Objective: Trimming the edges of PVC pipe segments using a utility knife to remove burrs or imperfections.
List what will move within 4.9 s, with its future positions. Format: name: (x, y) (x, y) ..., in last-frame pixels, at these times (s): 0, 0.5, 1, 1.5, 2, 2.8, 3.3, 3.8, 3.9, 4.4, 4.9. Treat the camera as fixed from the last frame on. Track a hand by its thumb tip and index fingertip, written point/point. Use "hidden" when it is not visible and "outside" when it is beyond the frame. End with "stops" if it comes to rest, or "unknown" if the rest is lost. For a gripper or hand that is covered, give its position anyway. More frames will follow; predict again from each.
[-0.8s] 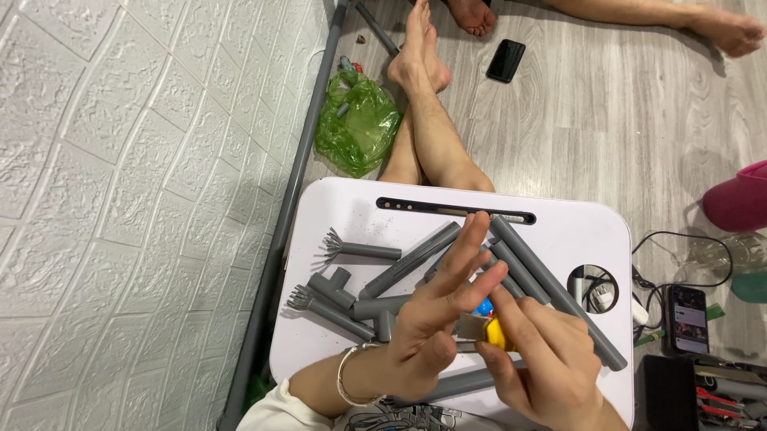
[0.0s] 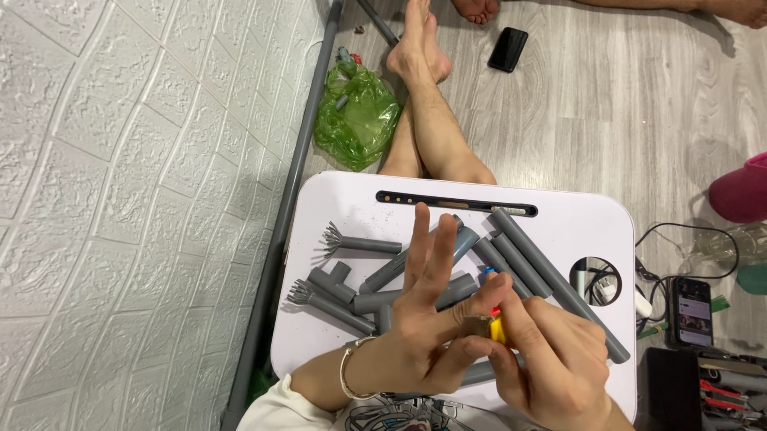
yellow utility knife: (497, 330) (498, 334) (497, 346) (496, 343) (495, 341) (496, 334) (498, 336) (540, 322) (531, 323) (499, 340) (499, 346)
left hand: (488, 340)/(512, 282) (487, 346)/(504, 271) (490, 364)/(511, 289) (481, 365)/(506, 289) (478, 360)/(505, 294) (479, 347)/(504, 301) (482, 346)/(501, 303) (463, 360)/(493, 301) (463, 357)/(496, 294) (477, 358)/(526, 288) (490, 359)/(515, 292)
right hand: (486, 330)/(500, 287) (487, 335)/(500, 292) (484, 360)/(493, 305) (482, 347)/(490, 300) (484, 340)/(494, 300) (478, 329)/(499, 296) (482, 328)/(503, 296) (492, 341)/(507, 306) (492, 338)/(506, 302) (483, 338)/(494, 306) (484, 346)/(497, 305)

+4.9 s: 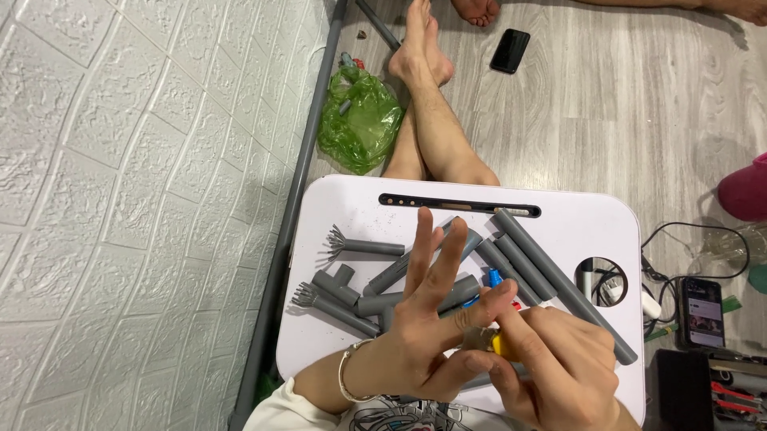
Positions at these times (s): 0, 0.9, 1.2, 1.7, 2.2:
yellow utility knife: (499, 344) (497, 346) (496, 344) (498, 342) (531, 333)
left hand: (487, 356)/(512, 289) (485, 361)/(512, 285) (486, 353)/(509, 292) (484, 352)/(508, 298) (470, 331)/(499, 287)
right hand: (483, 344)/(496, 303) (482, 351)/(486, 307) (482, 343)/(491, 304) (480, 344)/(492, 303) (515, 322)/(537, 281)

